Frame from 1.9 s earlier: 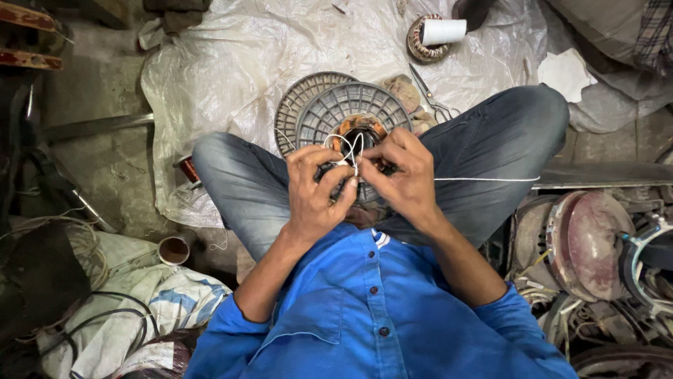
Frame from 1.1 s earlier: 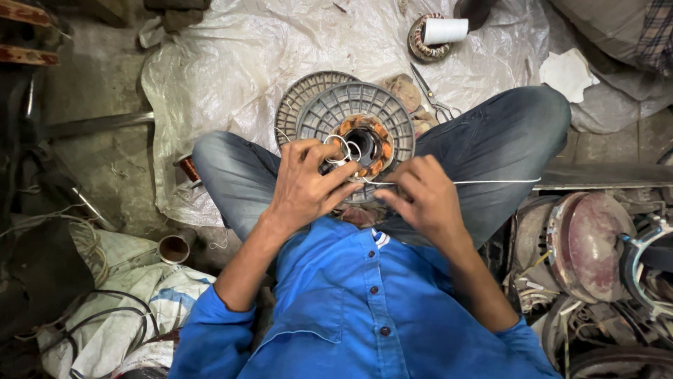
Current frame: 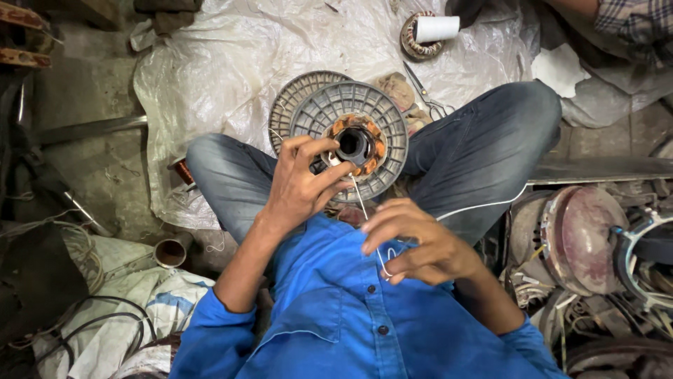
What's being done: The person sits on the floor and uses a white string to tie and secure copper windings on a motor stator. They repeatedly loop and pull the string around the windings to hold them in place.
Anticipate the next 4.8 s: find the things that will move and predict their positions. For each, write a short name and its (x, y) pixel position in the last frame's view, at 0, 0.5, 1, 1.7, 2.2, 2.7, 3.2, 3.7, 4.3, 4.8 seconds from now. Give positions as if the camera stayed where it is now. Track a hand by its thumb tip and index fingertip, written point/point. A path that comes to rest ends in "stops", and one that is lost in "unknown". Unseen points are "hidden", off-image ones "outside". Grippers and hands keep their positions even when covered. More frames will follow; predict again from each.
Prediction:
motor stator with copper windings: (353, 145) (354, 147) (359, 134) (359, 127) (356, 126) (353, 124) (354, 123) (355, 127) (349, 127) (349, 127)
white string: (368, 223) (344, 206) (369, 172) (362, 171) (360, 173) (348, 170) (347, 173) (341, 179) stops
left hand: (351, 187)/(349, 166) (347, 186)/(347, 169) (354, 169)/(362, 150) (358, 166)/(346, 125) (355, 166)/(338, 126) (347, 164)/(343, 138) (346, 160)/(354, 139) (340, 185)/(357, 167) (205, 175)/(199, 174) (238, 186)/(223, 183)
right hand: (393, 290)/(392, 273) (353, 262)/(353, 262) (356, 174)/(379, 174) (371, 196)/(369, 186) (368, 197)/(368, 192) (349, 202)/(351, 192) (348, 200)/(348, 191) (336, 208)/(342, 202) stops

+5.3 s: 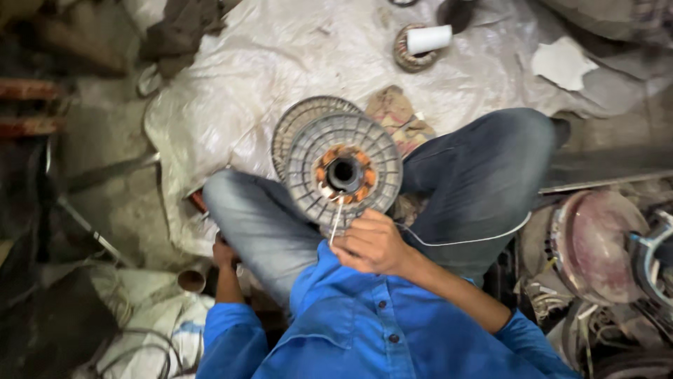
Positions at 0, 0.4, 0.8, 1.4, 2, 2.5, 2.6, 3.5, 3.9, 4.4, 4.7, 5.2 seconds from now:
white string: (335, 223) (330, 218) (331, 220) (327, 218) (329, 220) (325, 223) (327, 223) (403, 234) (361, 249) (377, 214) (408, 247) (332, 255)
left hand: (245, 229)/(222, 223) (228, 232)/(204, 231) (233, 228)/(193, 232) (235, 233)/(191, 234) (217, 250)/(204, 254) (228, 236)/(218, 237) (223, 233)/(214, 233) (349, 243)/(349, 228) (345, 262)/(343, 252) (321, 264)/(312, 234) (410, 274)/(411, 221) (176, 301)/(217, 287)
right hand: (333, 248)/(335, 243) (325, 243)/(329, 239) (326, 245)/(329, 239) (325, 246)/(327, 240) (326, 248)/(329, 242) (324, 252)/(324, 246) (325, 254)/(325, 246) (478, 234)/(467, 230) (392, 239)/(395, 230) (429, 198)/(436, 194) (427, 243)/(426, 241) (492, 214)/(503, 205)

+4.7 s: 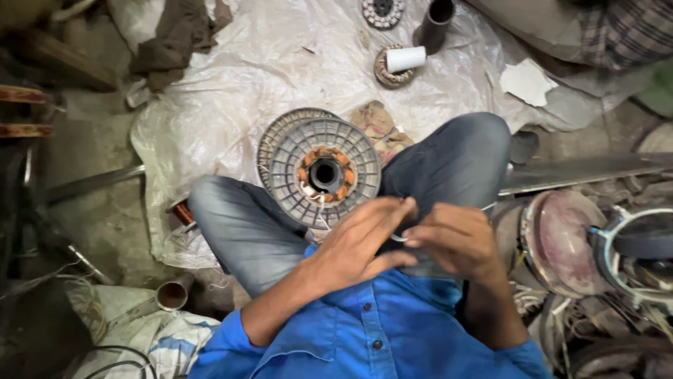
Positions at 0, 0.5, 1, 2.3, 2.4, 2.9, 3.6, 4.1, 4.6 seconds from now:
white string: (400, 238) (327, 242) (387, 243) (334, 212) (335, 213) (334, 211) (332, 207) (334, 231) (318, 234)
left hand: (402, 263)/(401, 211) (175, 281)/(215, 274) (304, 284)/(307, 269) (330, 209)/(322, 179) (331, 207)/(324, 176) (329, 205)/(324, 182) (339, 223)/(334, 217) (345, 236)/(343, 230) (353, 289)/(361, 268)
right hand: (418, 236)/(416, 233) (477, 208)/(486, 198) (500, 163)/(499, 144) (369, 182)/(368, 176) (368, 176)/(367, 172) (368, 176)/(367, 172) (362, 178)/(365, 157) (340, 302)/(325, 291) (372, 248)/(354, 241)

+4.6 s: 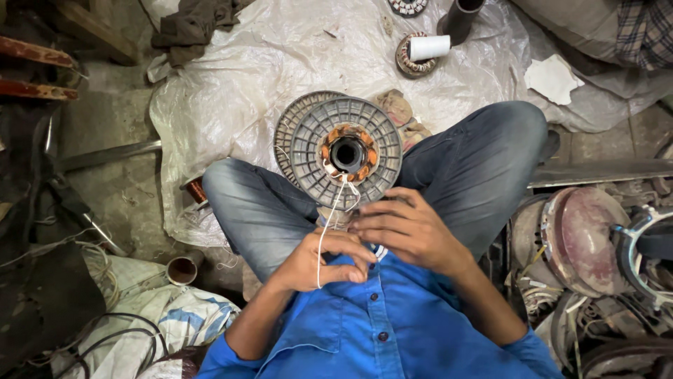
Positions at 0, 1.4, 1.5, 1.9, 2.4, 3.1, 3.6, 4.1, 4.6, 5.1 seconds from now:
white string: (328, 221) (334, 190) (335, 188) (350, 193) (351, 195) (350, 212) (329, 206) (337, 202) (337, 200) (405, 188)
left hand: (362, 278)/(371, 257) (346, 213)/(355, 201) (348, 210)/(351, 196) (351, 207)/(355, 202) (349, 209)/(353, 207) (354, 216)/(353, 209) (321, 211)/(338, 208) (338, 222)/(351, 219) stops
right hand: (382, 238)/(365, 230) (359, 206)/(362, 200) (360, 209)/(362, 201) (356, 221)/(356, 216) (365, 216)/(365, 215) (365, 273)/(361, 262) (354, 229)/(364, 215) (355, 222)/(352, 206) (346, 192)/(352, 193) (524, 211)/(532, 200)

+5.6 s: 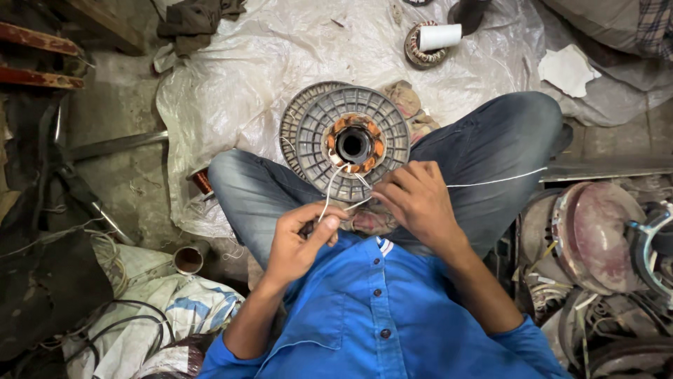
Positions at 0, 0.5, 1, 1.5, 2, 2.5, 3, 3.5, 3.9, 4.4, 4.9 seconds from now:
motor stator with copper windings: (354, 143) (354, 143) (354, 143) (354, 143) (352, 143) (356, 144) (354, 147) (357, 144) (352, 152) stops
white string: (363, 195) (355, 196) (375, 243) (358, 226) (355, 202) (352, 192) (345, 194) (355, 194) stops
left hand: (334, 219)/(345, 218) (330, 234)/(336, 224) (367, 259)/(378, 247) (376, 299)/(391, 285) (362, 176)/(361, 163) (336, 175)/(339, 156) (345, 184)/(351, 166) (352, 181)/(353, 172) (349, 194)/(350, 173) (347, 196)/(352, 179) (346, 192)/(355, 180)
right hand: (373, 199)/(379, 189) (375, 226)/(369, 215) (479, 357)/(460, 341) (350, 201)/(347, 192) (354, 210)/(355, 200) (353, 214)/(354, 204) (347, 216)/(344, 205) (355, 215)/(352, 205) (361, 223)/(358, 214) (351, 235)/(353, 233) (354, 234)/(355, 230)

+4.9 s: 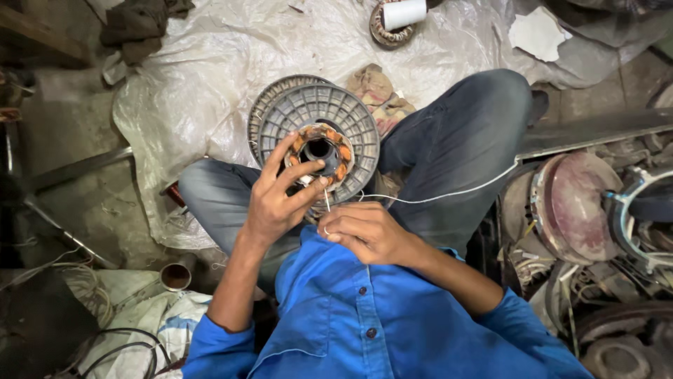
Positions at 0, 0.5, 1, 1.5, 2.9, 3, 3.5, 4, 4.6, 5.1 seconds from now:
white string: (327, 201) (329, 225) (393, 205) (339, 222) (285, 222) (288, 207) (304, 196) (332, 212) (324, 205) (320, 195)
left hand: (319, 193)/(325, 181) (322, 189)/(327, 175) (351, 231)/(349, 216) (303, 257)/(307, 246) (324, 281)/(320, 264) (319, 286)/(315, 253) (303, 252)/(292, 218) (341, 270)/(338, 263) (314, 199)/(288, 162) (313, 197)/(303, 173)
right hand: (328, 238)/(328, 234) (341, 263)/(337, 251) (464, 196)/(450, 192) (390, 193)/(408, 194) (462, 133)/(456, 120) (470, 149)/(447, 136) (360, 215)/(356, 203) (361, 253)/(356, 241) (374, 176)/(373, 172) (352, 167)/(349, 163)

